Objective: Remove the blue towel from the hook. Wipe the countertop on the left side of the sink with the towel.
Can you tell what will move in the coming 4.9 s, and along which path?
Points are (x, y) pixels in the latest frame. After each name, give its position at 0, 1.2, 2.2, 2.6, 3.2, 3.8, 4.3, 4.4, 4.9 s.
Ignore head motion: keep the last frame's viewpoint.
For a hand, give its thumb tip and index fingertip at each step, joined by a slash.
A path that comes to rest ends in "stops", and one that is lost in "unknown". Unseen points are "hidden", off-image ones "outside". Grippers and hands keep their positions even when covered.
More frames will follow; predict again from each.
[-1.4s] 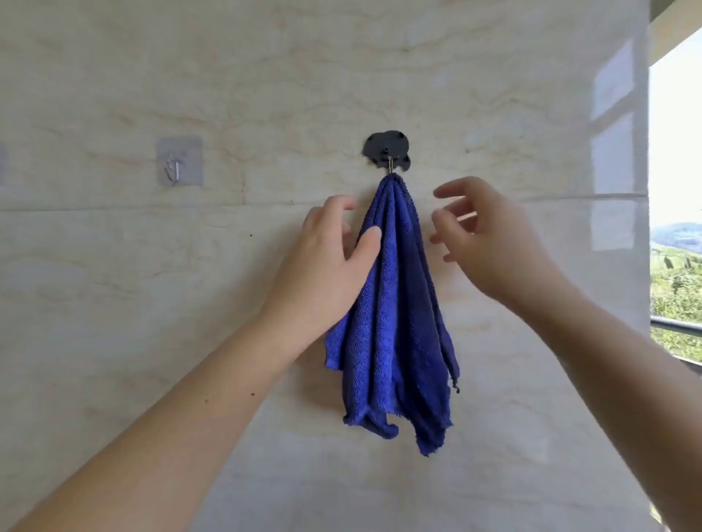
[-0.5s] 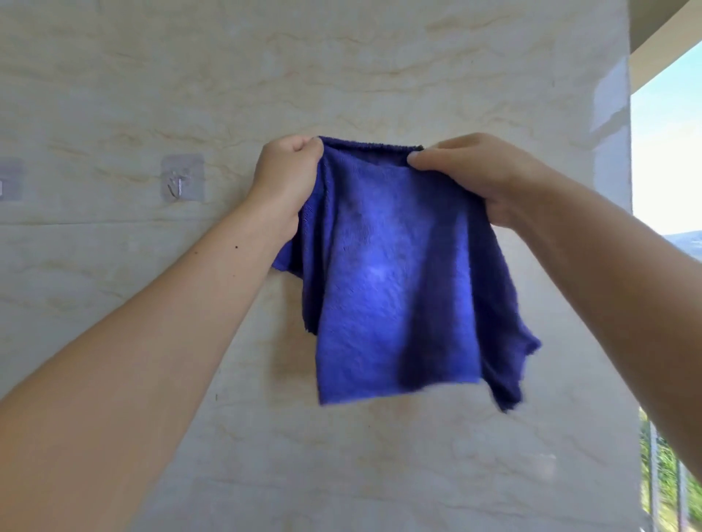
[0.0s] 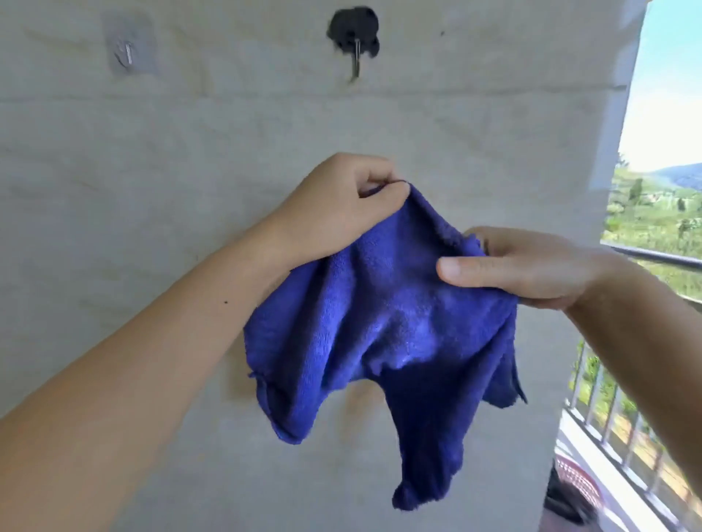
left hand: (400, 184)/(400, 206) outside unknown

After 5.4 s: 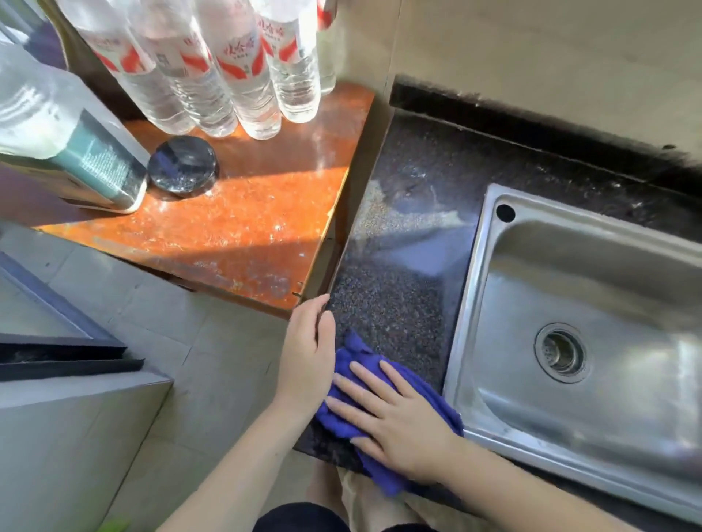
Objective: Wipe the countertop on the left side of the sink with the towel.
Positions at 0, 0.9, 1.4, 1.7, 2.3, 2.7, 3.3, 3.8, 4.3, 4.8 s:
blue towel: (384, 411) (426, 163) (418, 257) (443, 158) (461, 173) (633, 226) outside (589, 208) (681, 233) outside
left hand: (326, 310)/(330, 293) (373, 208)/(359, 199) (374, 199)/(361, 198) (376, 208)/(360, 197) (378, 223)/(363, 197) (496, 215)/(497, 189) (524, 181)/(503, 173) (531, 182)/(502, 175) (628, 209)/(615, 203) (631, 210)/(618, 204)
right hand: (350, 438)/(329, 396) (403, 162)/(407, 133) (385, 263)/(378, 236) (423, 154)/(421, 125) (438, 167)/(442, 140) (625, 211)/(634, 195) (689, 223)/outside (578, 199)/(579, 172) (657, 215)/(694, 205) outside

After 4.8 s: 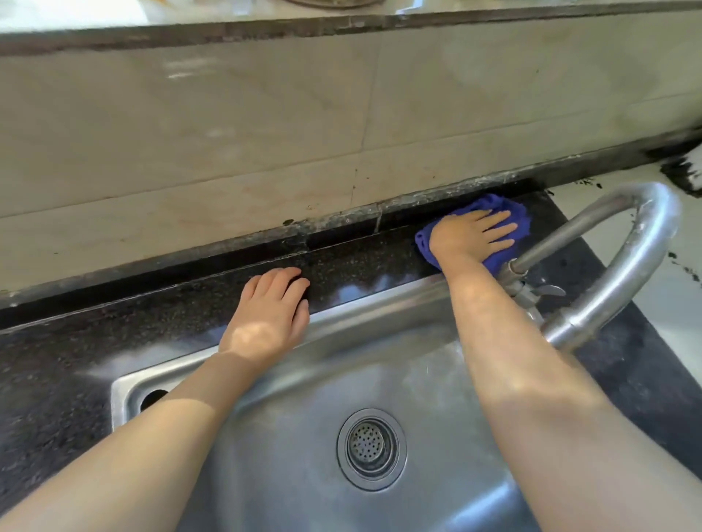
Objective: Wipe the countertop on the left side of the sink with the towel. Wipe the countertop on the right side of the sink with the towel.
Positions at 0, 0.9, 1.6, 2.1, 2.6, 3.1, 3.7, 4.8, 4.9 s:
blue towel: (477, 234) (317, 284) outside outside (43, 531) outside outside outside outside
left hand: (302, 301)/(299, 288) (224, 344)/(235, 319) outside outside outside outside outside outside outside
right hand: (454, 217)/(492, 210) (278, 286)/(309, 254) outside outside outside outside outside outside outside

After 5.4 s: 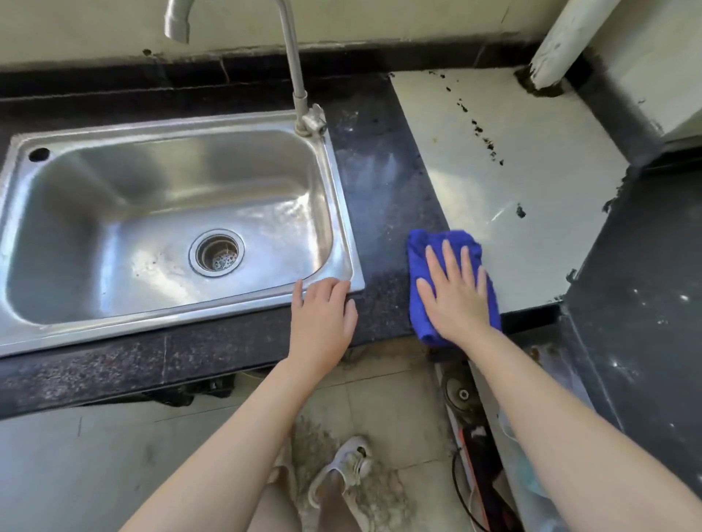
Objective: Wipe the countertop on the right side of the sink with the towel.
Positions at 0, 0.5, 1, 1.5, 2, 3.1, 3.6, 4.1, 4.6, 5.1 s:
blue towel: (451, 285) (404, 299) (372, 144) (381, 163) (384, 156) (430, 227) (423, 182) (511, 121) (524, 107) (522, 106)
left hand: (348, 302)/(346, 293) (342, 269)/(345, 274) (361, 236)/(339, 221) (341, 161)/(324, 159) (346, 154)/(327, 160) (356, 163)/(331, 166) (371, 173)/(365, 153) (396, 123)/(392, 106) (390, 135)/(385, 120) (396, 127)/(387, 122)
right hand: (426, 275)/(436, 245) (376, 301)/(376, 270) (348, 144)/(351, 122) (354, 163)/(355, 141) (363, 162)/(352, 146) (416, 245)/(393, 225) (404, 190)/(393, 171) (489, 117)/(498, 100) (503, 100)/(510, 87) (502, 98)/(505, 85)

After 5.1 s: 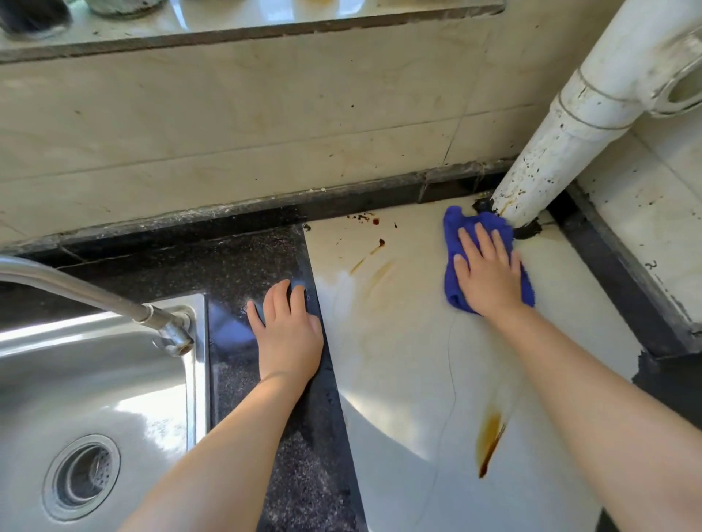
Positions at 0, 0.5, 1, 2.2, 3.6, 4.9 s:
blue towel: (485, 260) (461, 238) (458, 238) (412, 240) (517, 333) (584, 404)
left hand: (303, 317)/(297, 297) (304, 316)/(299, 297) (301, 317)/(299, 300) (301, 316)/(298, 296) (316, 314)/(318, 284) (349, 391)/(349, 357)
right hand: (456, 252)/(462, 226) (437, 230)/(438, 206) (433, 228)/(436, 208) (396, 237)/(386, 220) (483, 328)/(492, 295) (548, 395)/(563, 361)

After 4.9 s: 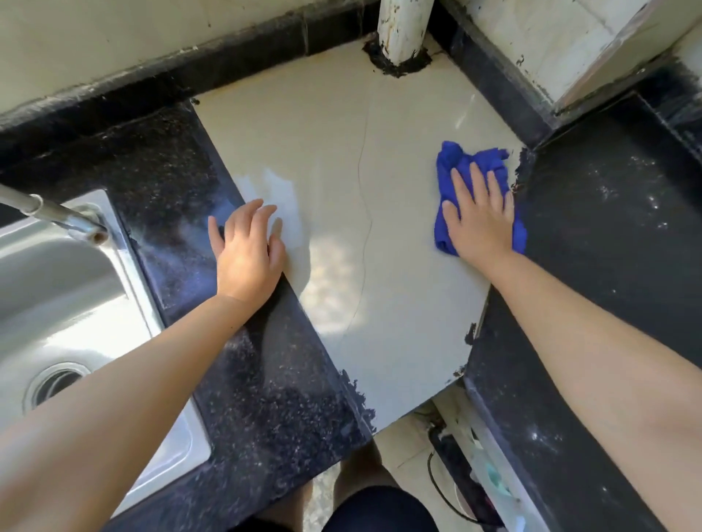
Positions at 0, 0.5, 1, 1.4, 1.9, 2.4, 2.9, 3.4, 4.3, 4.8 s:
blue towel: (477, 200) (350, 272) (300, 180) (394, 180) (363, 182) (352, 114) (353, 110) (322, 87) (318, 93) (262, 118)
left hand: (271, 233)/(268, 211) (218, 190)/(208, 164) (211, 188)/(197, 166) (211, 188)/(196, 165) (212, 189)/(198, 168) (213, 189)/(199, 172) stops
right hand: (449, 201)/(459, 172) (323, 299)/(313, 259) (269, 195)/(265, 164) (362, 191)/(360, 164) (336, 200)/(329, 171) (322, 117)/(330, 94) (353, 130)/(334, 88) (291, 104)/(303, 84) (291, 83)/(300, 73) (241, 119)/(239, 108)

